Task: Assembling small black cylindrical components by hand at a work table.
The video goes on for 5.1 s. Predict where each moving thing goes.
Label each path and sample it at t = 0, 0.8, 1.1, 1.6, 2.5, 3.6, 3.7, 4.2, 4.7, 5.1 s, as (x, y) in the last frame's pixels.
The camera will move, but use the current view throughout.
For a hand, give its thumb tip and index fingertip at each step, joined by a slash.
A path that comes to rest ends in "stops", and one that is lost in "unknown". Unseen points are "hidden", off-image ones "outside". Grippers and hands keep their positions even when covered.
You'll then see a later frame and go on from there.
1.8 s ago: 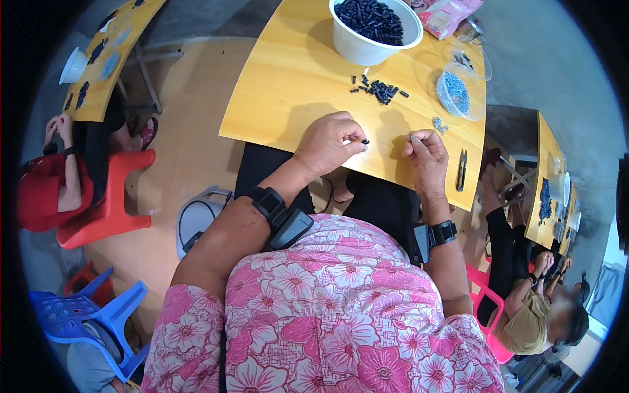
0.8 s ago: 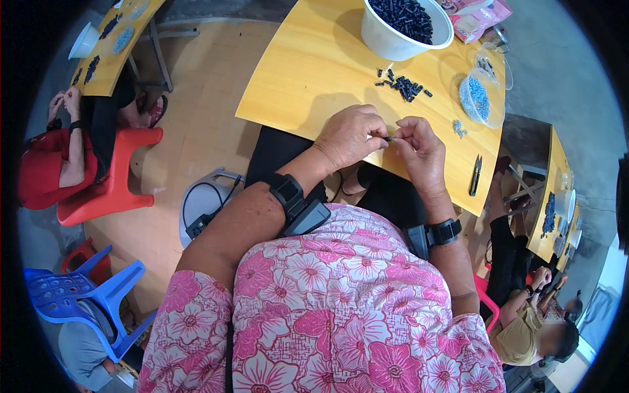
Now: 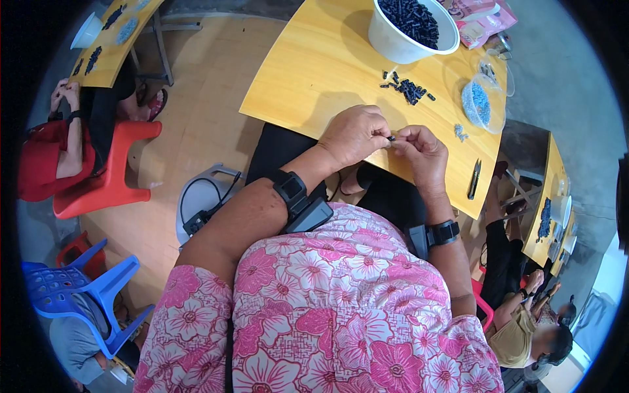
right hand: (396, 142)/(397, 136) (392, 149)/(392, 143) (400, 145)/(398, 138) (419, 108)/(418, 105) (415, 136)/(414, 133) (399, 133)/(394, 127) (398, 133)/(393, 127) (397, 132)/(392, 128) (396, 134)/(391, 129) (395, 142)/(391, 136)

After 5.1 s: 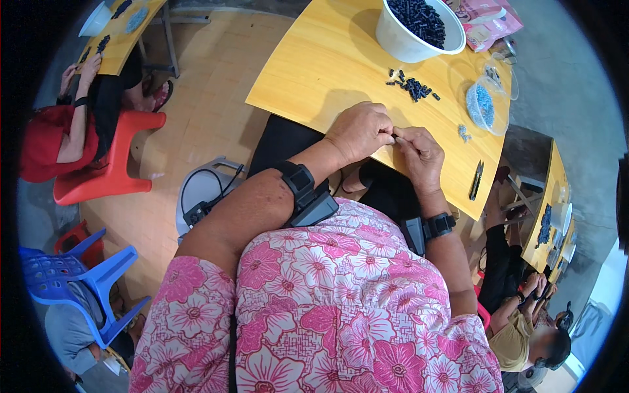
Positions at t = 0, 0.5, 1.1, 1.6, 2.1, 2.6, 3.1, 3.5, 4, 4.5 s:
right hand: (400, 140)/(396, 134) (410, 103)/(406, 87) (366, 100)/(366, 80) (359, 111)/(362, 93) (417, 112)/(406, 106) (402, 140)/(400, 133) (397, 138)/(395, 135) (393, 141)/(394, 138) (401, 93)/(395, 81) (365, 100)/(369, 85)

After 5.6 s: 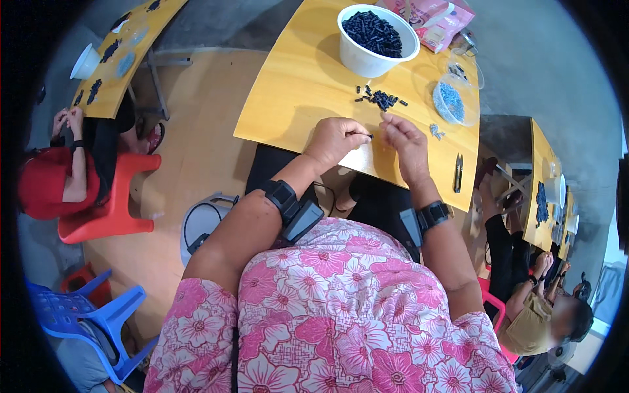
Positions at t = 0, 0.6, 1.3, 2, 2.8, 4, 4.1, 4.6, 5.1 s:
black cylindrical component: (369, 136) (381, 142) hidden hidden hidden hidden hidden hidden hidden
black cylindrical cap: (371, 137) (384, 141) hidden hidden hidden hidden hidden hidden hidden
black cylindrical component: (403, 103) (403, 103) (403, 103) (404, 105) (397, 134) (372, 140) (372, 140) (368, 142) (368, 144)
left hand: (363, 140)/(362, 139) (359, 144)/(363, 138) (355, 148)/(360, 143) (362, 150)/(363, 152) (365, 148)/(363, 147) (366, 147)/(363, 144) (366, 147)/(363, 144) stops
right hand: (387, 124)/(382, 116) (387, 145)/(383, 138) (453, 217)/(455, 213) (406, 112)/(406, 106) (397, 137)/(399, 134) (377, 146)/(373, 139) (378, 145)/(374, 140) (370, 148)/(370, 142) (437, 151)/(439, 149)

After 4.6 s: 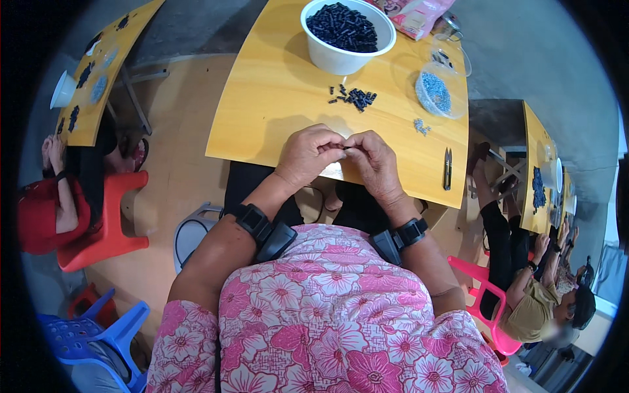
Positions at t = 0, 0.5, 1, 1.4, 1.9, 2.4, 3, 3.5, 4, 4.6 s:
tiny light blue insert: hidden hidden (424, 135) hidden hidden hidden (357, 144) (355, 146) hidden hidden
right hand: (350, 150)/(350, 144) (424, 144)/(427, 142) (425, 138)/(428, 140) (429, 141)/(429, 142) (420, 148)/(422, 147) (398, 144)/(401, 142) (362, 149)/(365, 141) (361, 150)/(362, 142) stops

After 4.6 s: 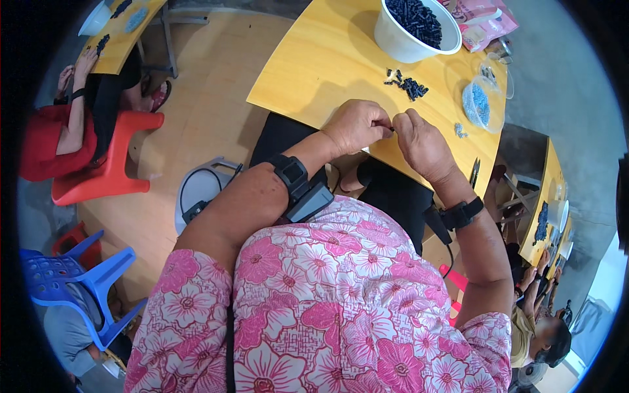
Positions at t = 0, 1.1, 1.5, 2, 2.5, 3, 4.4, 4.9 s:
black cylindrical cap: hidden hidden hidden hidden (411, 102) (410, 112) (405, 124) (394, 133)
right hand: (398, 134)/(399, 127) (390, 140)/(397, 130) (385, 139)/(394, 130) (407, 125)/(412, 120) (414, 108)/(416, 107) (416, 116)/(418, 114) (407, 127)/(410, 124) (394, 136)/(397, 127)

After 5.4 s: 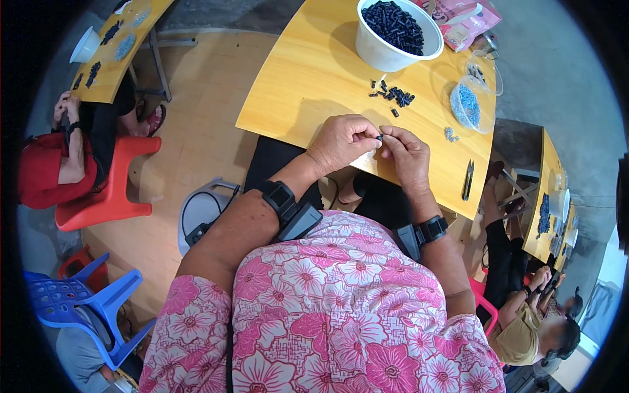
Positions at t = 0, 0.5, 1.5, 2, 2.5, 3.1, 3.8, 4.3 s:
right hand: (384, 138)/(380, 131) (386, 136)/(380, 135) (388, 138)/(387, 135) (385, 148)/(386, 135) stops

